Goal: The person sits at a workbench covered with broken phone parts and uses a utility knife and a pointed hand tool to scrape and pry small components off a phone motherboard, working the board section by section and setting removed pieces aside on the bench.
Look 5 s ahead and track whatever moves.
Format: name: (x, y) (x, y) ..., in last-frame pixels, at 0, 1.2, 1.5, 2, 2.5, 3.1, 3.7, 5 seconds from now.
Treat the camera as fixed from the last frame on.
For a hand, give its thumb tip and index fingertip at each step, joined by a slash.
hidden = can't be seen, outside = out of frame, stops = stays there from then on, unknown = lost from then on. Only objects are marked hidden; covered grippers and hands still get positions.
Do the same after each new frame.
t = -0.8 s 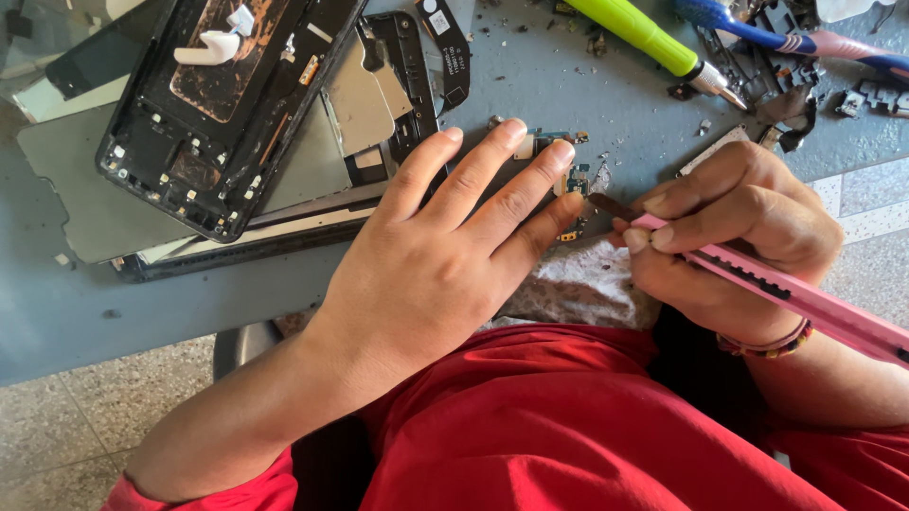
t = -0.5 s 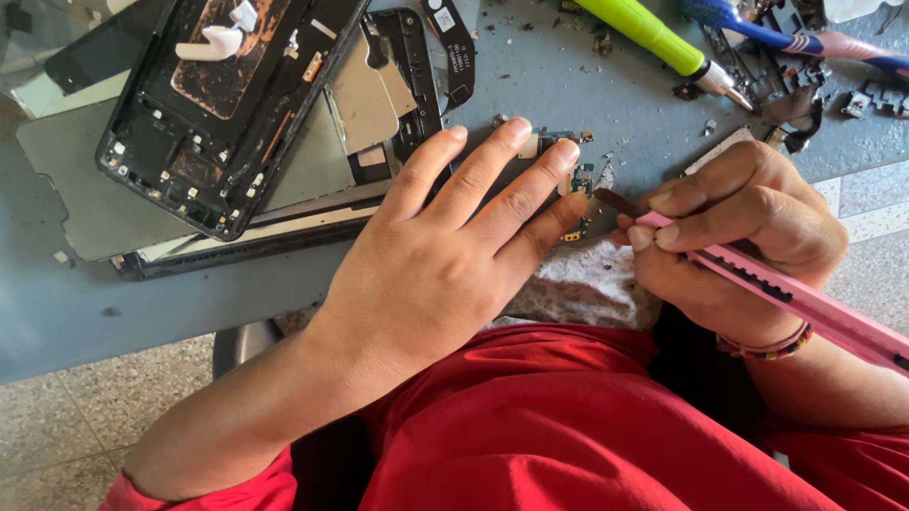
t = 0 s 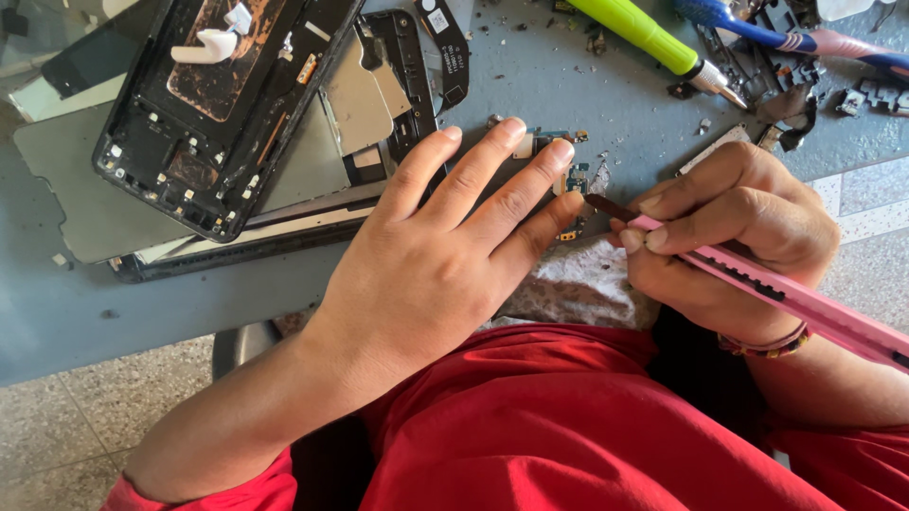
pink utility knife: (775, 291) (785, 295) (791, 291) (836, 269) hidden hidden hidden hidden
left hand: (530, 243)/(568, 195) (531, 246)/(573, 198) (528, 248)/(575, 193) (553, 227)/(605, 159) (843, 445)/outside unknown
right hand: (621, 240)/(664, 243) (627, 237)/(671, 243) (641, 230)/(683, 232) (666, 206)/(730, 199) unknown

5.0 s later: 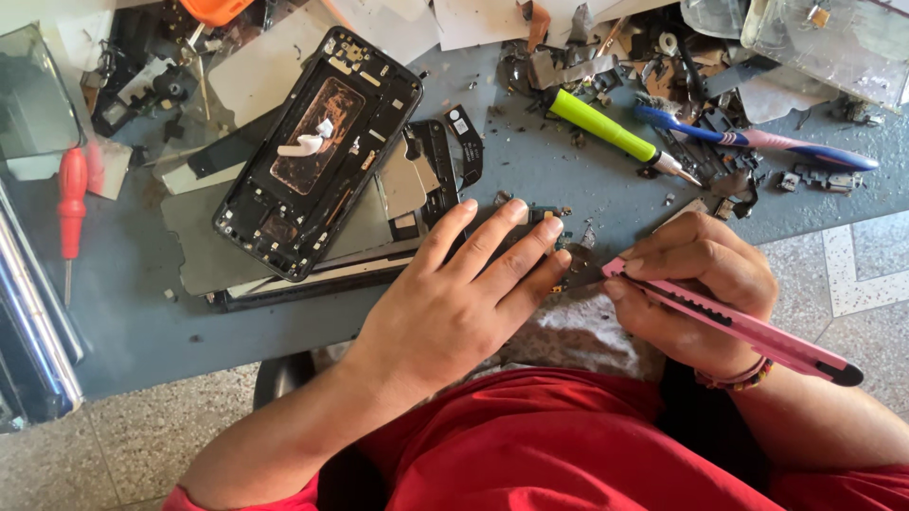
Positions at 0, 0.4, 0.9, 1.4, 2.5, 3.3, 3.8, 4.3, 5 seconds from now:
pink utility knife: (719, 315) (747, 334) (749, 329) (733, 314) (699, 311) (694, 308) (694, 304) (696, 314) (687, 305)
left hand: (526, 299)/(557, 256) (534, 320)/(572, 272) (534, 317)/(572, 272) (530, 304)/(564, 260) (519, 298)/(548, 257) stops
right hand: (607, 283)/(638, 268) (628, 294)/(661, 285) (627, 291)/(656, 280) (617, 283)/(645, 265) (598, 281)/(627, 266) (600, 278)/(624, 265) (597, 270)/(623, 264) (596, 279)/(622, 269) (590, 275)/(620, 266)

